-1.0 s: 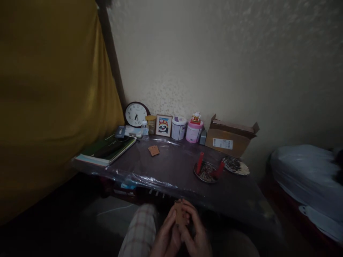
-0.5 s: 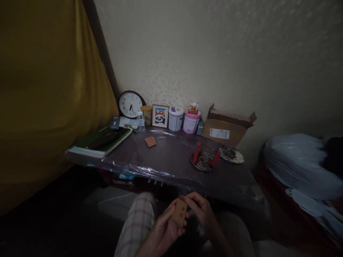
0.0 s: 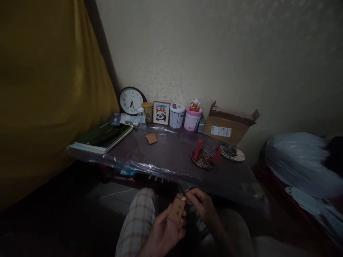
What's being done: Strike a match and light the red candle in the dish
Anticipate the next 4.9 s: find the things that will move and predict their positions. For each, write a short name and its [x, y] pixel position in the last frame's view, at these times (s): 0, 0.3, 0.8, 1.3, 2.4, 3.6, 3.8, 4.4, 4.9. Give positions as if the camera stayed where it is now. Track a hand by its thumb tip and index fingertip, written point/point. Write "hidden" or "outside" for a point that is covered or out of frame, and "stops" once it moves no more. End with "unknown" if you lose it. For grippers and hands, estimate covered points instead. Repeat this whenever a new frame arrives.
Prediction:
wooden matchstick: hidden hidden hidden hidden hidden [181, 196] [187, 192] [184, 197] [184, 196]
left hand: [173, 204]/[182, 206] [172, 204]/[180, 206] [172, 204]/[180, 197] [172, 205]/[179, 198] [173, 208]/[180, 205] [172, 208]/[179, 196] [172, 207]/[179, 195] stops
right hand: [188, 193]/[187, 199] [190, 193]/[189, 197] [185, 196]/[184, 200] [190, 199]/[180, 201] [179, 200]/[181, 206] [185, 193]/[188, 197] [192, 188]/[195, 191] [187, 195]/[187, 200] [188, 192]/[188, 198]

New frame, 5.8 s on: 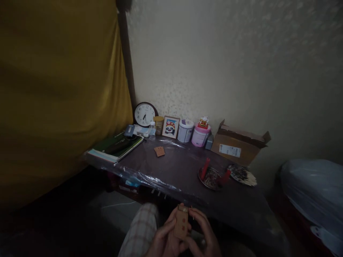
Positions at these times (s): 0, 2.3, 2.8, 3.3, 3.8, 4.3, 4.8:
small brown matchbox: [182, 223] [191, 221] [188, 215] [186, 211] [185, 208] stops
wooden matchstick: hidden hidden [201, 204] [207, 206] [201, 205] [194, 208] [194, 207]
left hand: [176, 217]/[183, 206] [189, 233]/[191, 212] [184, 223]/[185, 207] [184, 217]/[184, 206] [181, 213]/[182, 204] stops

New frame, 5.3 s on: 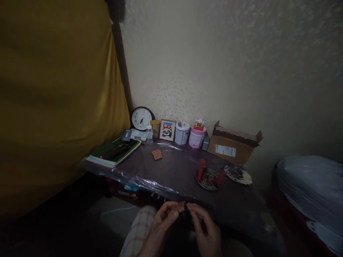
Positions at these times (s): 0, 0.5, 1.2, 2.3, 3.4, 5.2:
wooden matchstick: [188, 206] [188, 205] [187, 202] [188, 203] [189, 202] [203, 195]
left hand: [177, 211]/[178, 206] [176, 209]/[179, 205] [176, 204]/[178, 200] [177, 207]/[178, 204] [178, 207]/[180, 204] [181, 204]/[182, 202]
right hand: [193, 214]/[189, 210] [195, 213]/[190, 210] [193, 211]/[188, 206] [195, 207]/[191, 206] [195, 210]/[190, 207] [206, 199]/[202, 198]

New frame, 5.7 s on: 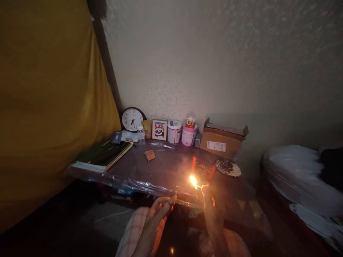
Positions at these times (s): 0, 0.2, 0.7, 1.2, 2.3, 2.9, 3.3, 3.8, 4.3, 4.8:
small brown matchbox: [173, 199] [172, 201] [173, 201] [172, 202] [171, 204] [174, 208] stops
wooden matchstick: [199, 186] [202, 185] [203, 183] [203, 181] [204, 174] [204, 170] [203, 167] [200, 167] [199, 166] [205, 157]
left hand: [169, 204]/[171, 200] [168, 204]/[171, 202] [168, 203]/[172, 202] [169, 205]/[171, 204] [169, 205]/[170, 203] [172, 209]/[173, 209] stops
right hand: [205, 189]/[203, 189] [207, 187]/[206, 187] [209, 186]/[209, 186] [208, 184]/[207, 184] [209, 180]/[208, 181] [210, 174]/[209, 174] [208, 171]/[207, 172] [204, 171]/[205, 171] [204, 169]/[203, 170] [210, 161]/[209, 163]

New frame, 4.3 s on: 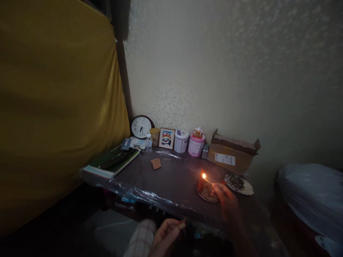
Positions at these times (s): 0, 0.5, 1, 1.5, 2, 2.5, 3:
wooden matchstick: [207, 181] [214, 172] [215, 169] [207, 170] stops
right hand: [213, 185]/[212, 186] [220, 177]/[219, 178] [220, 173]/[218, 174] [213, 173]/[212, 175] stops

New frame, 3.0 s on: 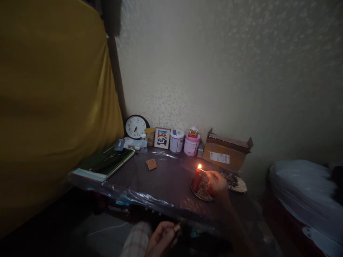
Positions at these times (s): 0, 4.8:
right hand: [208, 173]/[206, 174] [245, 194]/[240, 194]

